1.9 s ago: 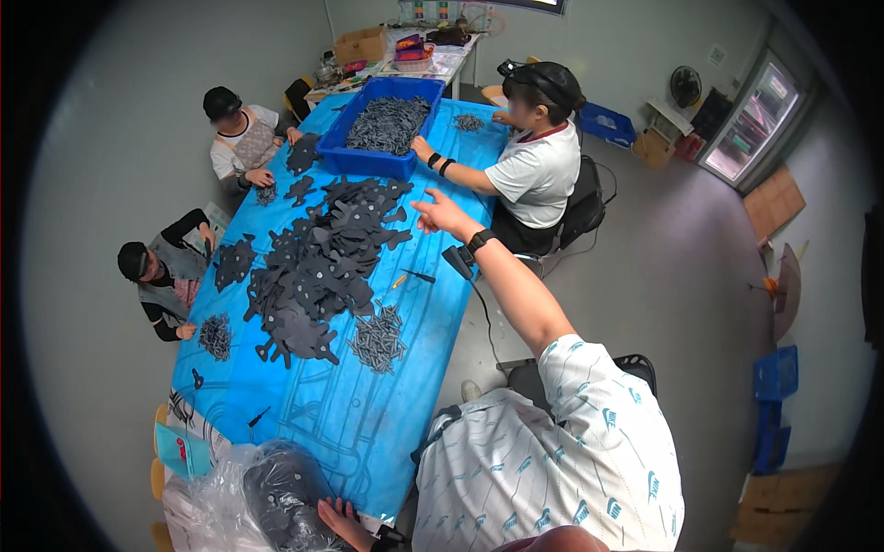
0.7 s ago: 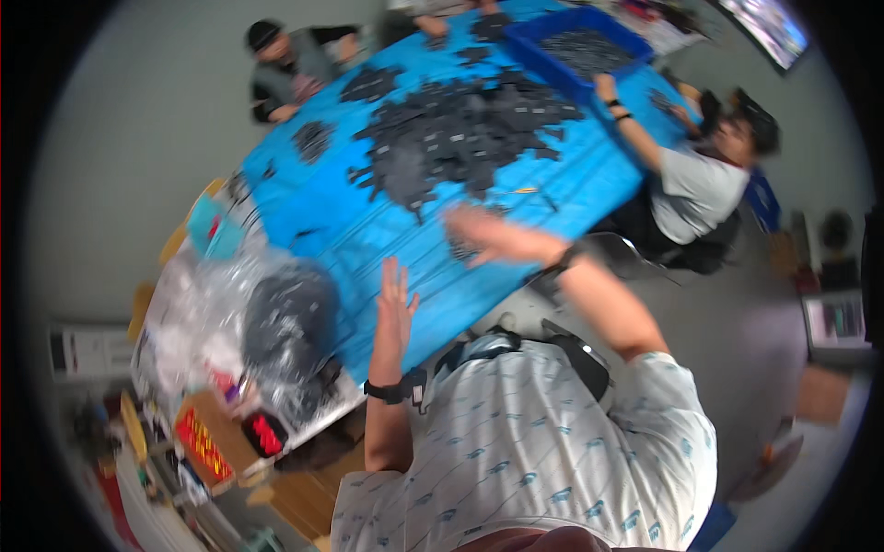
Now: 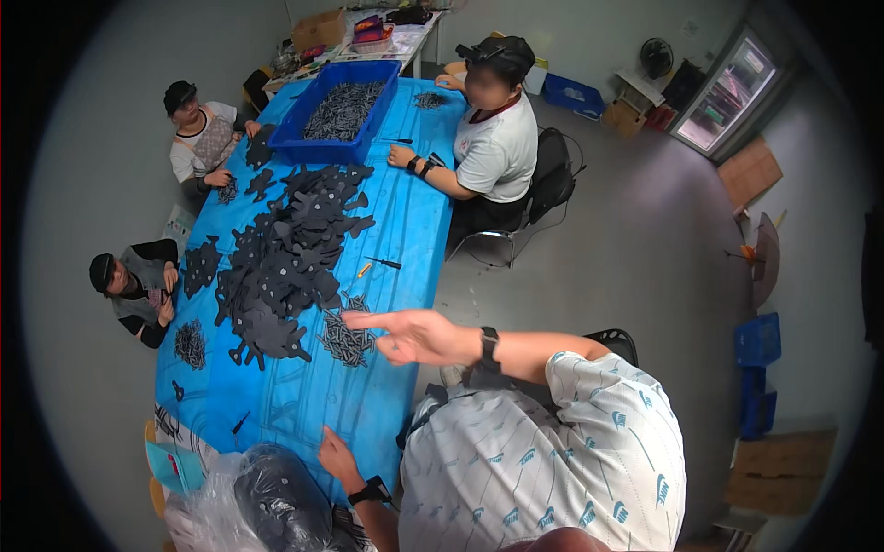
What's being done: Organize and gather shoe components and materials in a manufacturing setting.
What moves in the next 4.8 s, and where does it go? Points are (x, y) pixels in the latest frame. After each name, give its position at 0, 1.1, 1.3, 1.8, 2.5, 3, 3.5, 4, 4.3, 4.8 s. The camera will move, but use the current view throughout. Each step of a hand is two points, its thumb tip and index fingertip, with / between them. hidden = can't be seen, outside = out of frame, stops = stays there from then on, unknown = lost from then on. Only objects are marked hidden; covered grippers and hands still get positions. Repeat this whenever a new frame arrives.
small pile of short grey cords: (347, 335) (347, 335) (347, 335) (347, 335) (347, 335) (347, 335) (354, 323) (351, 328) (353, 323) (356, 320)
left hand: (326, 427)/(342, 445) (355, 417)/(361, 425) (362, 402)/(362, 414) (359, 422)/(367, 435) (386, 413)/(380, 414) (349, 345)/(329, 341) (359, 326)/(351, 322) (347, 349)/(340, 351) (355, 341)/(348, 339) (350, 339)/(342, 335)
right hand: (400, 314)/(357, 337) (402, 366)/(365, 406) (387, 405)/(344, 384) (440, 261)/(411, 307) (490, 363)/(499, 368) (407, 290)/(400, 283) (376, 272)/(374, 267) (364, 316)/(357, 309) (374, 317)/(364, 310) (384, 310)/(372, 302)

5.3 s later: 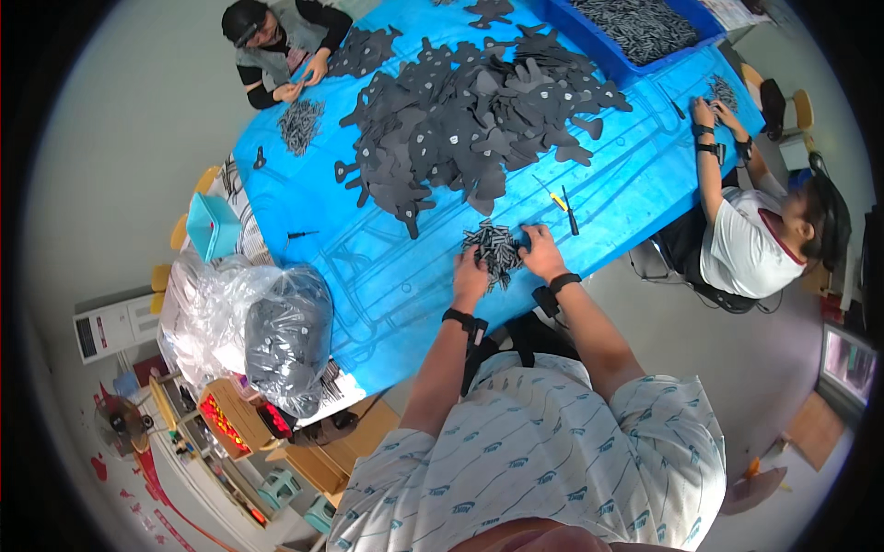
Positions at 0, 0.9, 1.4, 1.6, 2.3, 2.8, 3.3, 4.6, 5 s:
small pile of short grey cords: (493, 251) (490, 275) (490, 275) (490, 275) (490, 275) (490, 275) (490, 275) hidden hidden
left hand: (483, 260)/(475, 245) (433, 291)/(429, 291) (432, 280)/(427, 275) (434, 295)/(429, 290) (415, 303)/(410, 297) (433, 291)/(425, 289) (431, 290)/(422, 294) (549, 503)/(549, 496) (605, 510)/(604, 504)
right hand: (522, 249)/(524, 226) (523, 404)/(526, 402) (502, 424)/(504, 423) (504, 428)/(508, 427) (549, 388)/(548, 383) (500, 438)/(500, 435) (510, 457)/(508, 455) (445, 549)/(443, 548) outside/(471, 551)

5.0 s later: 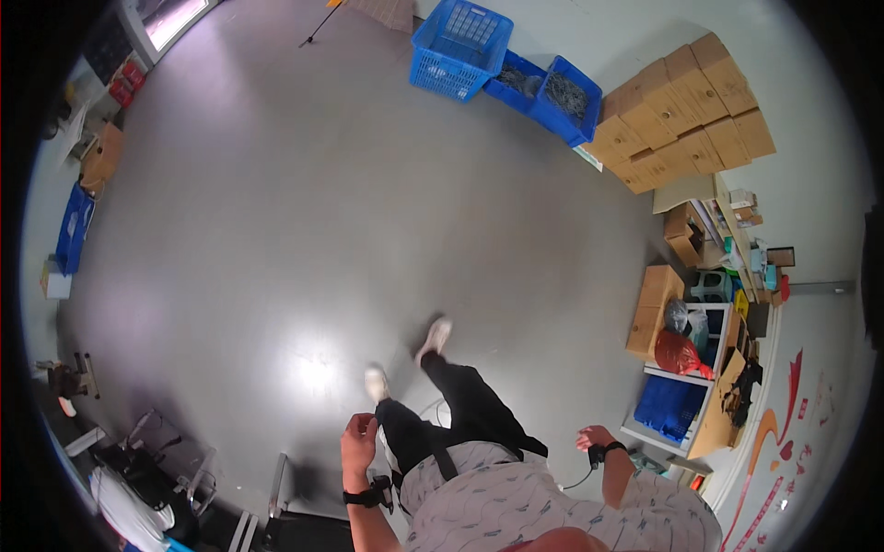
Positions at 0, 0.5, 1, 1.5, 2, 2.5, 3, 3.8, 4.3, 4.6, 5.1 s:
dark blue perforated crate of grey cords: (566, 101) (566, 101) (566, 101) (566, 101) (554, 106) (535, 71) (494, 50) (515, 48) (537, 81) (545, 99) (539, 97)
left hand: (373, 420)/(369, 416) (428, 267)/(421, 265) (475, 144)/(468, 143) (512, 129)/(502, 125) (527, 115)/(520, 112) (474, 88)/(470, 92) (426, 53)/(422, 63) (446, 55)/(442, 62) (490, 76)/(480, 79) (504, 92)/(495, 92) (480, 115)/(471, 117)
right hand: (577, 432)/(575, 432) (597, 317)/(593, 320) (594, 231)/(591, 235) (590, 181)/(592, 182) (586, 163)/(589, 167) (558, 125)/(559, 128) (523, 79)/(524, 82) (546, 88)/(547, 92) (572, 122)/(572, 125) (575, 135)/(576, 140) (584, 185)/(583, 187)

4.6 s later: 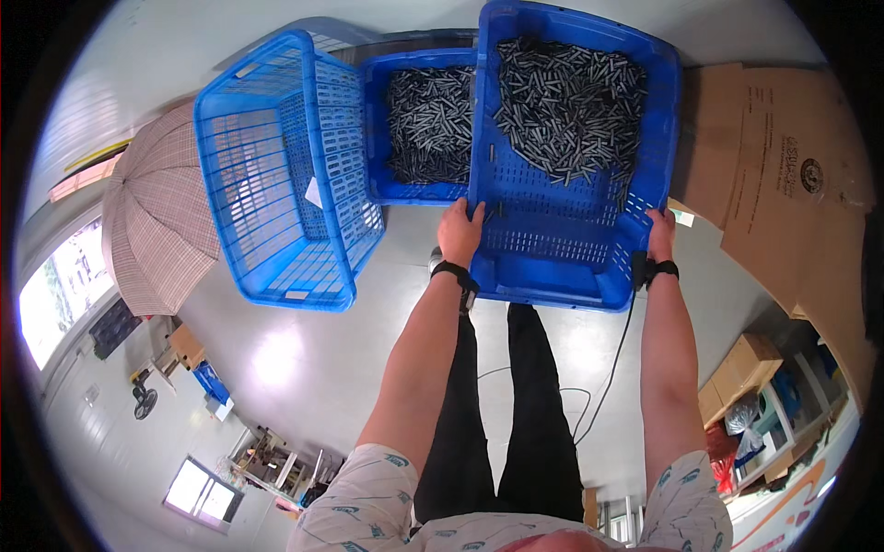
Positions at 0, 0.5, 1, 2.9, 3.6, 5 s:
left hand: (474, 206)/(461, 210) (445, 300)/(437, 291) (386, 344)/(383, 346) (622, 502)/(618, 500) (659, 498)/(659, 499) (686, 510)/(685, 507)
right hand: (641, 208)/(646, 201) (626, 351)/(630, 343) (554, 474)/(551, 469) (532, 532)/(529, 529) (554, 547)/(548, 544) (616, 537)/(614, 534)

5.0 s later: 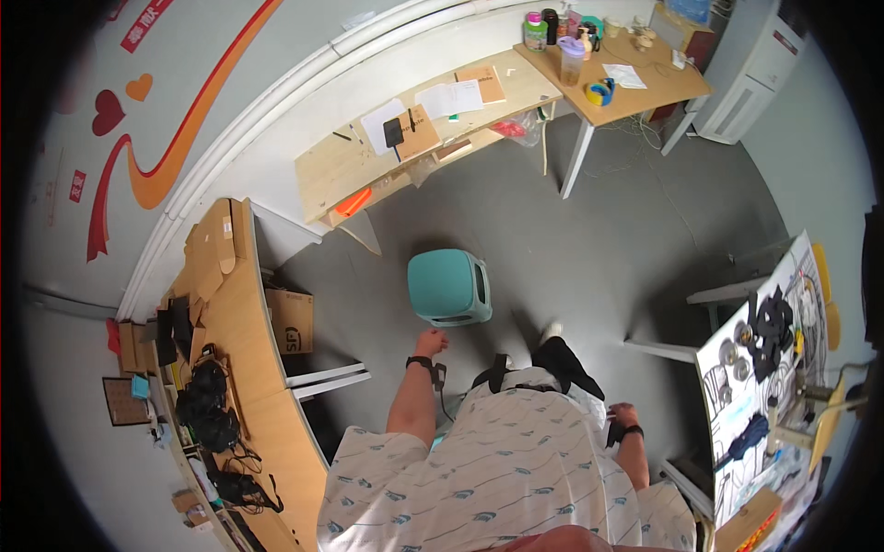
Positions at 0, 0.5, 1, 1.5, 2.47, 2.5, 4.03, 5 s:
left hand: (443, 331)/(444, 335) (417, 260)/(421, 263) (339, 260)/(334, 265) (342, 214)/(351, 226) (339, 214)/(348, 226) (339, 215)/(348, 226) (336, 224)/(346, 236) (346, 233)/(353, 248)
right hand: (610, 404)/(609, 405) (586, 206)/(587, 208) (521, 134)/(521, 148) (529, 120)/(530, 139) (529, 117)/(531, 135) stops

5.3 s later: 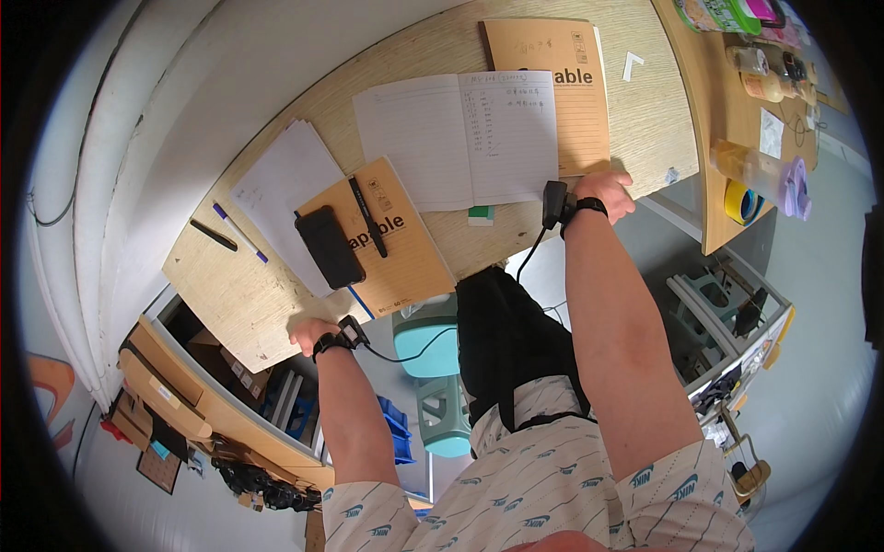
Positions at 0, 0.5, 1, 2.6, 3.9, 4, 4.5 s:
left hand: (294, 338)/(309, 338) (295, 339)/(310, 332) (267, 359)/(282, 358) (326, 335)/(312, 344) (325, 322)/(318, 337) (318, 319)/(316, 335) (297, 332)/(312, 334)
right hand: (632, 181)/(617, 201) (632, 181)/(617, 201) (609, 175)/(593, 197) (628, 179)/(613, 198) stops

